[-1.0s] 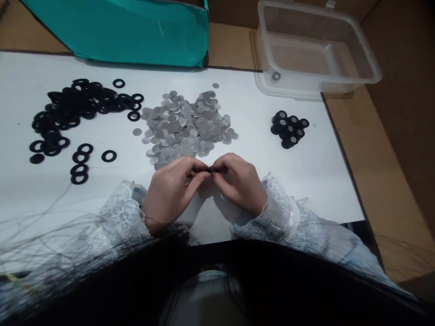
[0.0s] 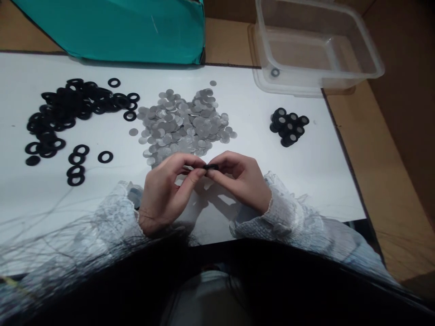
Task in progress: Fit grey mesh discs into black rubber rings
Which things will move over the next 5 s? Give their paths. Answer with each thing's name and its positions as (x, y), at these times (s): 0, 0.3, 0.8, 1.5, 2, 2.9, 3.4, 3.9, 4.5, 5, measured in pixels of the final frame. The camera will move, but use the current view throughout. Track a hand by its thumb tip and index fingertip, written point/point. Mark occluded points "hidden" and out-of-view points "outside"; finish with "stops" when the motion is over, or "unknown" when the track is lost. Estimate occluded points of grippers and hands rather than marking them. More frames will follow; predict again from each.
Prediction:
black rubber ring with grey mesh disc: (210, 168) (209, 168) (210, 168) (204, 171) (205, 176) (206, 176) (207, 175) (206, 170) (204, 173) (202, 175)
left hand: (201, 169)/(202, 168) (202, 169)/(203, 171) (201, 169)/(202, 171) (203, 171)/(202, 174) (205, 175)/(200, 181) (207, 180)/(202, 183) (203, 176)/(198, 182) (203, 173)/(199, 174) (203, 173)/(201, 178) (202, 177)/(198, 182)
right hand: (206, 173)/(208, 171) (203, 173)/(209, 172) (200, 174)/(210, 174) (203, 174)/(207, 174) (203, 173)/(212, 179) (206, 178)/(209, 177) (207, 176)/(213, 178) (203, 178)/(209, 176) (202, 176)/(210, 180) (204, 175)/(208, 182)

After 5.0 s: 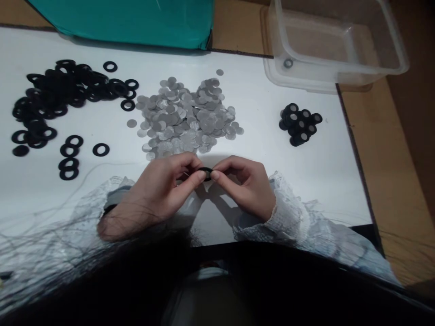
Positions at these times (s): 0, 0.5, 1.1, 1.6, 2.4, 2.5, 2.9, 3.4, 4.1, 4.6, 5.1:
black rubber ring with grey mesh disc: (206, 174) (205, 176) (206, 171) (205, 171) (209, 170) (212, 167) (215, 167) (217, 177) (219, 174) (218, 174) (214, 169)
left hand: (207, 175)/(202, 181) (204, 178)/(200, 182) (207, 171)/(202, 178) (209, 172)/(204, 177) (211, 173)/(206, 177) (209, 169)/(206, 172) (203, 170)/(207, 171) (201, 175)/(213, 172) (209, 179)/(213, 177) (209, 177)/(204, 183) (213, 171)/(209, 176)
right hand: (209, 174)/(212, 181) (209, 177)/(211, 183) (206, 177)/(211, 178) (207, 179)/(198, 168) (209, 175)/(214, 169) (214, 172)/(216, 167) (219, 172)/(219, 171) (225, 177)/(217, 180) (221, 179)/(219, 182) (212, 178)/(216, 182) (217, 169)/(216, 167)

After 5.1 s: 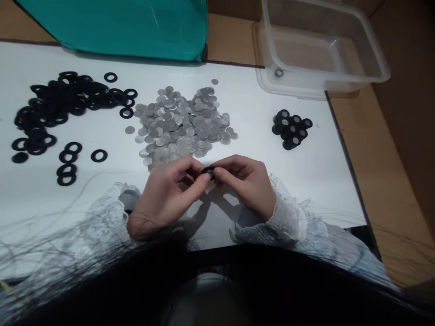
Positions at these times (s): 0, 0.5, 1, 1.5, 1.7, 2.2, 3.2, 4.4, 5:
black rubber ring with grey mesh disc: (209, 173) (206, 174) (203, 175) (202, 175) (202, 175) (202, 172) (204, 177) (205, 190) (204, 179)
left hand: (208, 175)/(204, 180) (203, 173)/(200, 178) (203, 177)/(201, 182) (204, 178)/(200, 182) (204, 175)/(201, 178) (202, 174)/(201, 176) (206, 177)/(204, 182) (214, 193)/(208, 198) (210, 181)/(206, 184)
right hand: (211, 173)/(211, 171) (212, 176)/(211, 180) (206, 178)/(208, 181) (202, 178)/(208, 180) (205, 179)/(209, 182) (209, 176)/(213, 178) (209, 176)/(201, 174) (205, 200)/(198, 186) (206, 188)/(199, 173)

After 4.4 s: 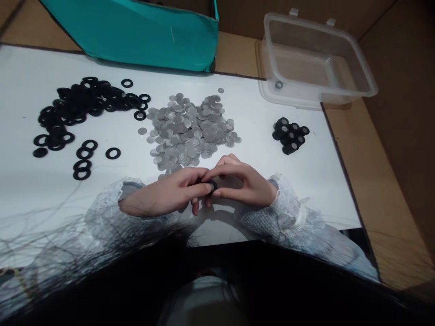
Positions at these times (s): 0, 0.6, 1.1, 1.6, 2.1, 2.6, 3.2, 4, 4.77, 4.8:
black rubber ring with grey mesh disc: (211, 187) (211, 177) (213, 182) (212, 183) (213, 185) (214, 185) (212, 190) (210, 178) (215, 175) (214, 175)
left hand: (220, 190)/(213, 195) (216, 178)/(212, 182) (216, 184)/(215, 187) (216, 184)/(213, 191) (218, 188)/(213, 195) (218, 187)/(213, 196) (221, 191)/(211, 199) (217, 181)/(211, 189) (219, 174)/(217, 179) (219, 175)/(216, 179)
right hand: (211, 195)/(205, 183) (212, 185)/(207, 170) (213, 189)/(205, 179) (211, 191)/(207, 178) (213, 197)/(205, 183) (214, 194)/(206, 179) (209, 200)/(202, 182) (208, 192)/(203, 174) (210, 179)/(212, 173) (209, 180)/(212, 172)

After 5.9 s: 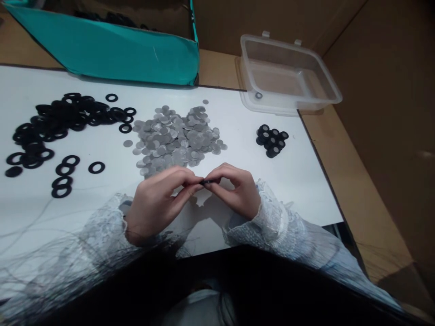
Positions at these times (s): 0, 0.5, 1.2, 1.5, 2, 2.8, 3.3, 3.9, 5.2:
black rubber ring with grey mesh disc: (206, 183) (203, 181) (205, 195) (205, 195) (207, 194) (208, 201) (208, 195) (205, 182) (206, 184)
left hand: (199, 185)/(201, 185) (197, 182)/(200, 183) (193, 197)/(203, 196) (193, 190)/(202, 189) (195, 192)/(204, 188) (191, 204)/(204, 199) (196, 196)/(205, 194) (196, 181)/(198, 187) (206, 188)/(206, 180)
right hand: (205, 183)/(204, 185) (205, 185)/(204, 184) (210, 198)/(201, 195) (211, 197)/(202, 197) (213, 191)/(206, 196) (214, 198)/(208, 203) (211, 196)/(210, 200) (205, 185)/(210, 191) (205, 187)/(206, 189)

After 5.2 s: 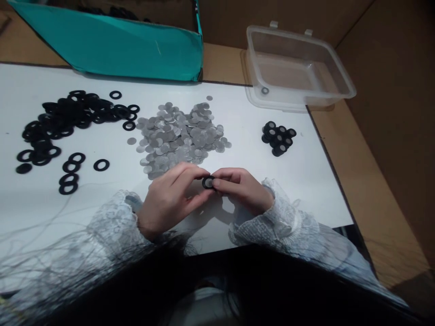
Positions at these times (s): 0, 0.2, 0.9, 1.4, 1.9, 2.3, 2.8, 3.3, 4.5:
black rubber ring with grey mesh disc: (209, 183) (209, 181) (291, 141) (283, 148) stops
black rubber ring: (71, 167) (71, 167) (71, 167) (71, 167) (64, 169) (29, 149) (192, 181) (198, 176) (196, 176)
left hand: (209, 186)/(209, 178) (212, 186)/(210, 176) (194, 167)/(193, 159) (169, 148)/(171, 146) (75, 161)/(75, 158) (63, 150)/(62, 146) (173, 163)/(175, 163) (158, 153)/(157, 151) (189, 170)/(192, 165)
right hand: (208, 185)/(210, 187) (208, 184)/(209, 183) (288, 143)/(285, 143) (302, 143)/(299, 145) (219, 171)/(217, 176) (209, 166)/(207, 169) (193, 182)/(196, 182) (198, 176)/(202, 177) (191, 181)/(198, 179)

